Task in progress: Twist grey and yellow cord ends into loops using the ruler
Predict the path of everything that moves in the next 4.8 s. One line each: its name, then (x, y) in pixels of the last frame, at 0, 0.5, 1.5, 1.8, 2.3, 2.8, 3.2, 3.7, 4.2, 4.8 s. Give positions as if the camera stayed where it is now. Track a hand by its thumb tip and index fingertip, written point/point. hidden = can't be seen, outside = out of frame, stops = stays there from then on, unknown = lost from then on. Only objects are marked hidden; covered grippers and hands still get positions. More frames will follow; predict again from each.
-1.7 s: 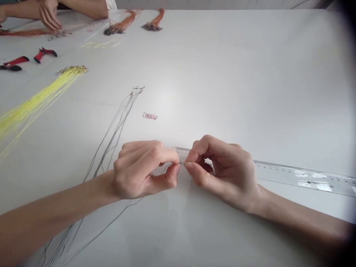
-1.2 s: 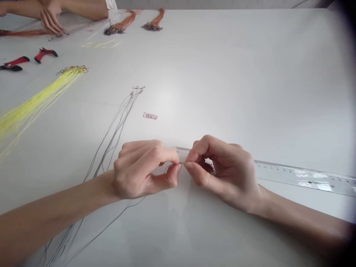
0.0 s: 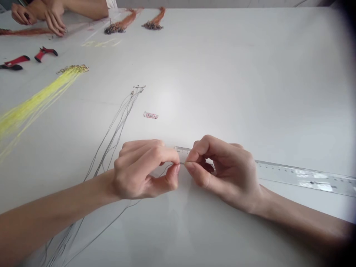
grey cord with metal clasp: (131, 205) (132, 206) (131, 206) (132, 206) (131, 206) (132, 205) (132, 205) (133, 205) (133, 206) (127, 212)
right hand: (187, 165)/(198, 171) (187, 165)/(198, 171) (187, 165)/(199, 172) (186, 164)/(197, 171) (187, 163)/(197, 170) (187, 163)/(198, 171) (186, 164)/(196, 170) (188, 163)/(197, 172) (188, 164)/(196, 171) (187, 160)/(189, 166)

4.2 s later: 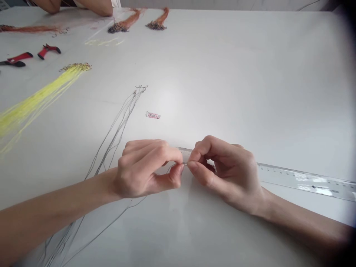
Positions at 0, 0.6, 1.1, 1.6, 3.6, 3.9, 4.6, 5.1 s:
grey cord with metal clasp: (134, 205) (128, 210) (123, 209) (124, 210) outside outside hidden hidden
left hand: (177, 157)/(181, 175) (173, 158)/(177, 175) (168, 155)/(175, 171) (170, 151)/(172, 162) unknown
right hand: (189, 164)/(197, 171) (188, 160)/(190, 166) (184, 157)/(184, 162) (184, 140)/(187, 151) outside outside (181, 85)/(183, 88) (133, 89)/(137, 91)

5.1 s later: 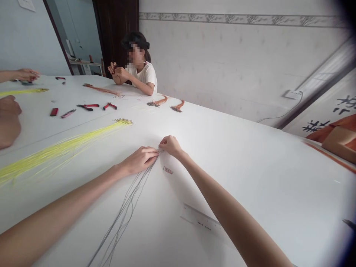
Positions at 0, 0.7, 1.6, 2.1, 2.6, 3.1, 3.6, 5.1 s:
grey cord with metal clasp: hidden hidden (142, 182) (149, 180) (156, 163) (193, 128) (171, 161) (134, 253)
left hand: (157, 159)/(162, 158) (160, 157)/(164, 152) (188, 148)/(190, 149) (194, 150)/(192, 152) (189, 142)/(186, 142) (168, 124)/(167, 126) (171, 117)/(153, 132) (182, 196)/(180, 203)
right hand: (158, 144)/(160, 146) (163, 136)/(164, 137) (189, 145)/(191, 147) (197, 147)/(197, 151) (210, 141)/(210, 144) (309, 143)/(309, 148) (233, 172)/(236, 175) (194, 199)/(196, 206)

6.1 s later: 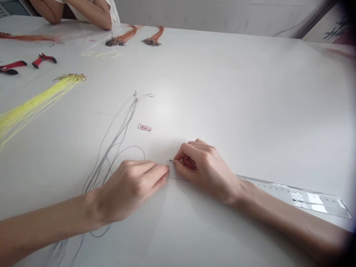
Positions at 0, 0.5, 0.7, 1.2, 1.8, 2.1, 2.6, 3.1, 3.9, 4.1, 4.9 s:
grey cord with metal clasp: (100, 236) (98, 236) (98, 235) (99, 235) (100, 234) (100, 234) (100, 235) (100, 235) (99, 238) (97, 241) (95, 247)
left hand: (161, 170)/(166, 179) (161, 173)/(168, 180) (162, 173)/(167, 181) (161, 172)/(165, 181) (163, 172)/(163, 183) (161, 171)/(162, 181) (162, 169)/(162, 179) (163, 171)/(164, 179) (166, 166)/(166, 163) (165, 166)/(166, 165) (163, 174)/(168, 191)
right hand: (182, 159)/(186, 168) (182, 158)/(185, 168) (183, 158)/(186, 168) (182, 158)/(186, 168) (182, 158)/(186, 168) (181, 158)/(186, 168) (182, 159)/(186, 168) (182, 159)/(186, 167) (181, 160)/(181, 167) (181, 163)/(181, 169) (175, 176)/(182, 181)

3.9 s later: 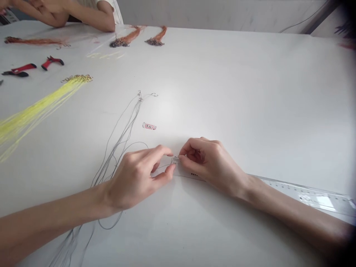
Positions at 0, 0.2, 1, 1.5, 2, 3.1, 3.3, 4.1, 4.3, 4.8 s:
left hand: (171, 162)/(171, 160) (170, 162)/(171, 161) (168, 169)/(174, 185) (171, 173)/(175, 186) (171, 176)/(175, 191) (169, 175)/(173, 190) (170, 172)/(172, 182) (168, 170)/(170, 179) (169, 171)/(171, 182) (170, 172)/(173, 180)
right hand: (185, 157)/(186, 163) (185, 160)/(185, 165) (180, 171)/(187, 176) (185, 177)/(195, 182) (183, 178)/(196, 183) (182, 179)/(190, 179) (183, 177)/(187, 172) (184, 179)/(184, 182) (187, 175)/(188, 185) (187, 177)/(191, 188)

